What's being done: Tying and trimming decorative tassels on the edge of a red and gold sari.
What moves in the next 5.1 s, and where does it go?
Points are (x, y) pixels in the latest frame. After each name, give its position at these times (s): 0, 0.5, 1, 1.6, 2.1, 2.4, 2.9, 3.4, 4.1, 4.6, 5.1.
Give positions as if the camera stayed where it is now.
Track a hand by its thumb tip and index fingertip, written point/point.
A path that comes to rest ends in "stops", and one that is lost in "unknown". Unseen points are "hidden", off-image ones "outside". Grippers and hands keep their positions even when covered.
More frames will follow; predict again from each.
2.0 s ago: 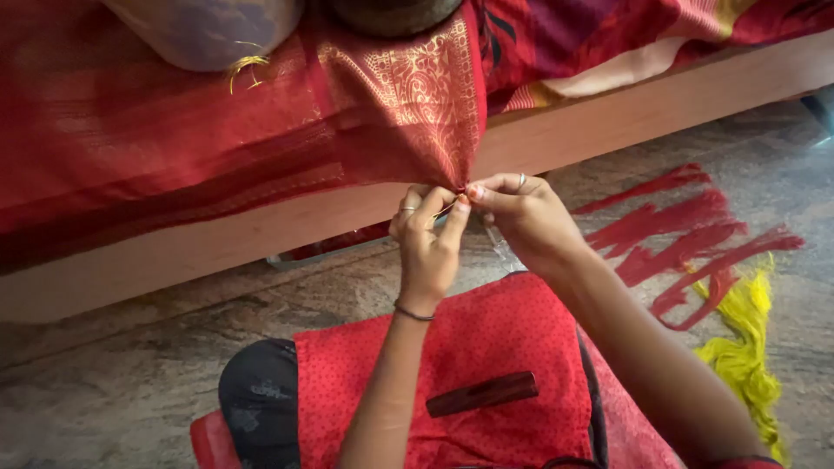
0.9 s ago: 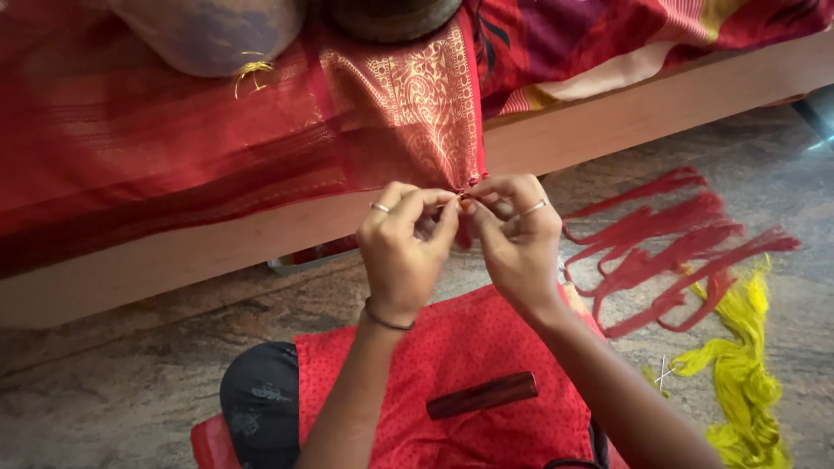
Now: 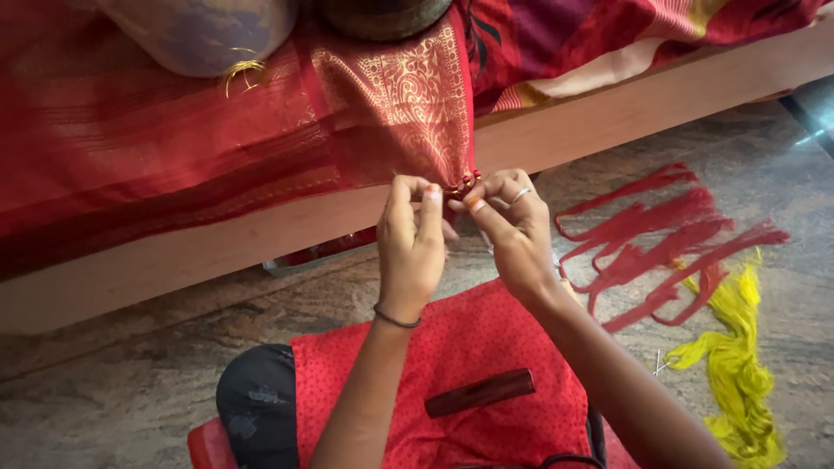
large black-handled scissors: (560, 461) (560, 461) (560, 461) (560, 461) (560, 461) (560, 461) (560, 461) (590, 465) (830, 382) (773, 352) (648, 302)
red thread bundle with needle: (451, 216) (464, 229) (465, 226) (466, 222) (466, 234) (454, 226) (461, 218) (448, 230) (450, 241) (448, 211) (445, 183)
red and gold sari: (284, 124) (278, 122) (284, 126) (298, 140) (291, 138) (284, 133) (302, 138) (295, 138) (292, 135) (292, 136) (279, 137)
left hand: (436, 188)/(436, 196) (454, 192)/(454, 187) (452, 196)/(449, 197) (434, 186)/(428, 195) (453, 170)/(460, 197) (448, 166)/(445, 189) (456, 202)/(432, 180) (430, 203)/(426, 204) (418, 199)/(424, 204) (423, 201)/(428, 206) (423, 182)/(427, 168)
right hand: (472, 199)/(470, 202) (466, 190)/(476, 165) (478, 191)/(482, 183) (500, 192)/(503, 187) (475, 165)/(471, 170) (453, 170)/(455, 170) (532, 399)/(549, 399) outside/(580, 465) (593, 345)/(592, 353) (571, 335)/(580, 341) (594, 327)/(611, 334)

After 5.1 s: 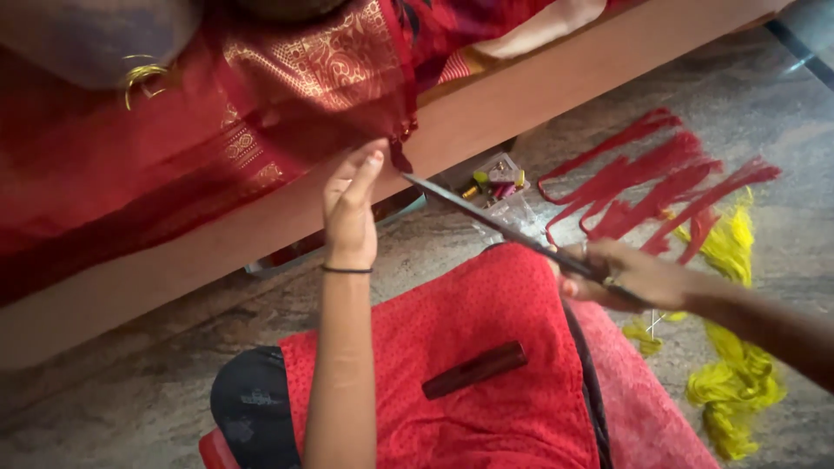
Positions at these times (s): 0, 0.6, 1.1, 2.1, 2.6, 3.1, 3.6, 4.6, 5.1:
large black-handled scissors: (521, 238) (552, 187) (551, 172) (514, 171) (519, 168) (524, 177) (517, 445) hidden hidden
red thread bundle with needle: (399, 159) (417, 196) (412, 224) (413, 216) (416, 222) (415, 226) (391, 226) (464, 303) (459, 303)
red and gold sari: (222, 130) (228, 133) (219, 130) (229, 125) (229, 124) (214, 128) (214, 128) (214, 128) (205, 128)
left hand: (375, 160)/(379, 146) (402, 160)/(420, 165) (397, 174)/(416, 174) (402, 186)/(422, 184) (406, 185)/(425, 187) (402, 183)/(425, 184) (383, 197)/(404, 198) (350, 211)/(337, 214) (392, 182)/(388, 170)
right hand: (564, 287)/(584, 292) (597, 243)/(592, 207) (611, 217)/(624, 185) (576, 213)/(581, 170) (589, 206)/(603, 163) (592, 209)/(587, 183) (572, 467)/(576, 436) (531, 331)/(539, 325) (451, 211)/(456, 201)

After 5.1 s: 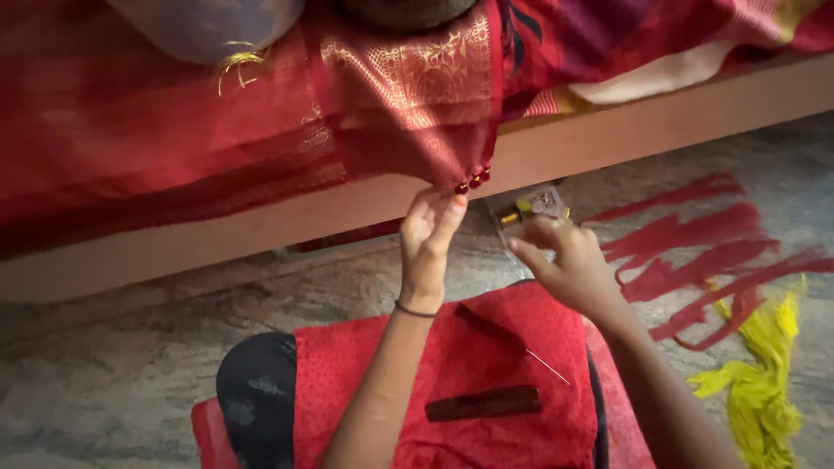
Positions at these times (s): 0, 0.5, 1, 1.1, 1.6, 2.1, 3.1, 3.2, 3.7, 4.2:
red thread bundle with needle: (495, 331) (495, 331) (495, 331) (495, 331) (495, 331) (495, 331) (495, 331) (495, 331) (495, 331) (515, 334)
red and gold sari: (293, 117) (287, 116) (290, 116) (289, 117) (289, 129) (294, 120) (320, 117) (321, 116) stops
left hand: (458, 202)/(457, 190) (455, 201)/(456, 195) (460, 201)/(465, 190) (463, 204)/(469, 192) (468, 207)/(467, 193) (438, 200)/(460, 188) (465, 189)/(502, 179) (496, 187)/(518, 181) (499, 204)/(485, 184) (464, 206)/(472, 169)
right hand: (513, 244)/(518, 233) (506, 187)/(489, 173) (492, 182)/(492, 168) (488, 189)/(495, 172) (493, 204)/(512, 178) (515, 178)/(513, 157) (541, 182)/(526, 176) (539, 183)/(527, 182) (541, 269)/(543, 265) (564, 392)/(566, 384)

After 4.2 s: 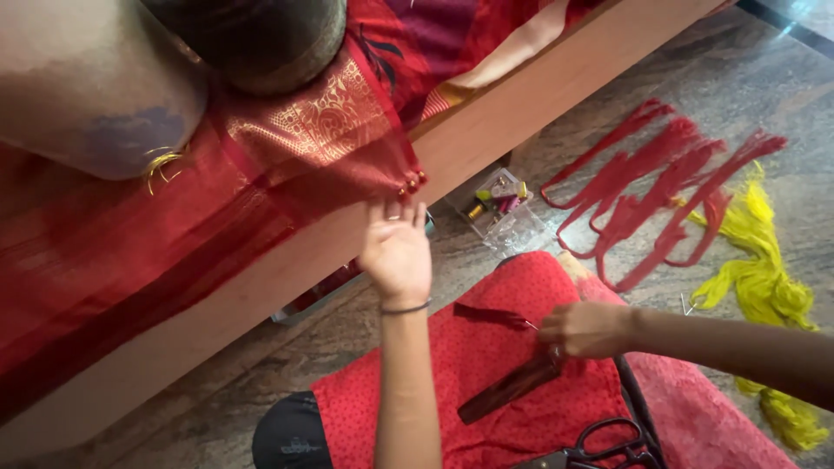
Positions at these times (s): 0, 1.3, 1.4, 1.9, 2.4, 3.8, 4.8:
red thread bundle with needle: (495, 317) (402, 258) (401, 258) (387, 269) (385, 273) (359, 260) (351, 276)
red and gold sari: (228, 195) (210, 203) (209, 204) (207, 202) (208, 203) (206, 206) (213, 209)
left hand: (384, 224)/(379, 188) (369, 222)/(371, 212) (370, 223)/(372, 215) (365, 221)/(375, 223) (366, 220)/(368, 224) (387, 219)/(394, 204) (371, 209)/(393, 197)
right hand: (559, 352)/(558, 344) (395, 228)/(391, 226) (395, 229)/(391, 228) (386, 231)/(383, 232) (389, 232)/(391, 219) (384, 206)/(373, 192) (367, 164)/(360, 162)

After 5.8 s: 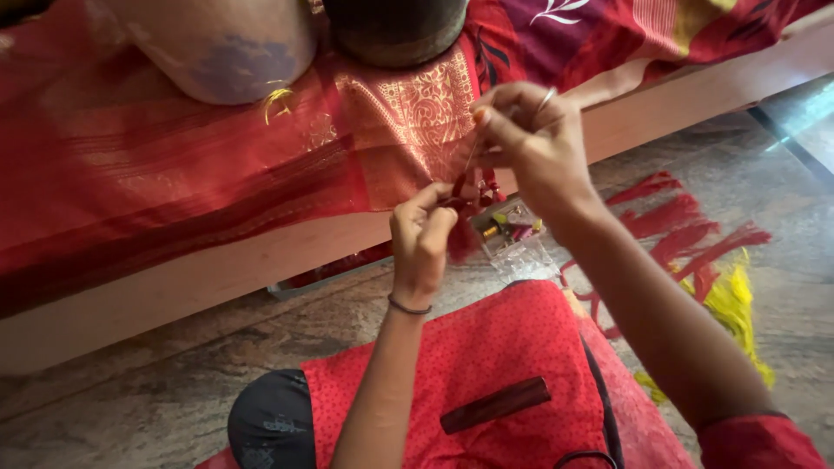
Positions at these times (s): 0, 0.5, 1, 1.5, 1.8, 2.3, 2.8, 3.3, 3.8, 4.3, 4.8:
dark brown comb: (495, 405) (495, 405) (495, 405) (495, 405) (495, 405) (495, 405) (495, 405) (495, 405) (495, 405) (495, 405) (469, 346)
red thread bundle with needle: (459, 202) (471, 154) (475, 148) (476, 157) (475, 245) (447, 224) (457, 246) (450, 245) (450, 226) (436, 232) (445, 237)
red and gold sari: (310, 154) (313, 157) (312, 156) (312, 151) (309, 151) (298, 149) (295, 145) (289, 146) (299, 147) (294, 156) (295, 144)
left hand: (446, 209)/(472, 199) (441, 205)/(475, 197) (457, 204)/(475, 198) (449, 215)/(436, 202) (447, 212)/(430, 223) (440, 217)/(425, 230) (432, 227)/(415, 208) (442, 199)/(452, 212) (439, 230)/(429, 211) (436, 212)/(446, 217) (432, 204)/(447, 210)
right hand: (486, 107)/(480, 109) (525, 14)/(524, 20) outside/(531, 10) (549, 13)/(544, 28) (512, 247)/(502, 253) (460, 285)/(454, 292) (449, 214)/(438, 218) (451, 231)/(444, 233) (449, 219)/(444, 228) (459, 279)/(463, 249) (474, 366)/(468, 340)

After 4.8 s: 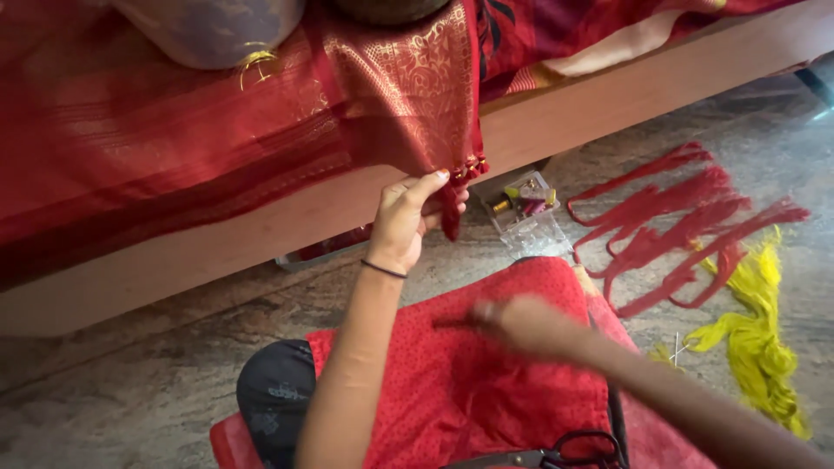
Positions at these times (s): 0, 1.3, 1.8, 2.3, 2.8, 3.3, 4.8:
dark brown comb: (476, 322) (505, 210) (549, 214) (540, 256) (494, 382) stops
red thread bundle with needle: (451, 211) (445, 207) (449, 204) (446, 218) (454, 236) (449, 225) hidden
red and gold sari: (293, 115) (293, 117) (298, 123) (297, 128) (292, 122) (290, 130) (285, 158)
left hand: (436, 176)/(453, 182) (432, 173)/(448, 177) (449, 181)/(457, 183) (444, 185)/(459, 198) (452, 210)/(462, 223) (438, 204)/(452, 203) (448, 213)/(444, 204)
right hand: (480, 342)/(476, 316) (512, 210)/(491, 198) (496, 185)/(484, 195) (496, 235)/(487, 235) (462, 206)/(443, 192) (454, 205)/(443, 210) (284, 116)/(271, 97)

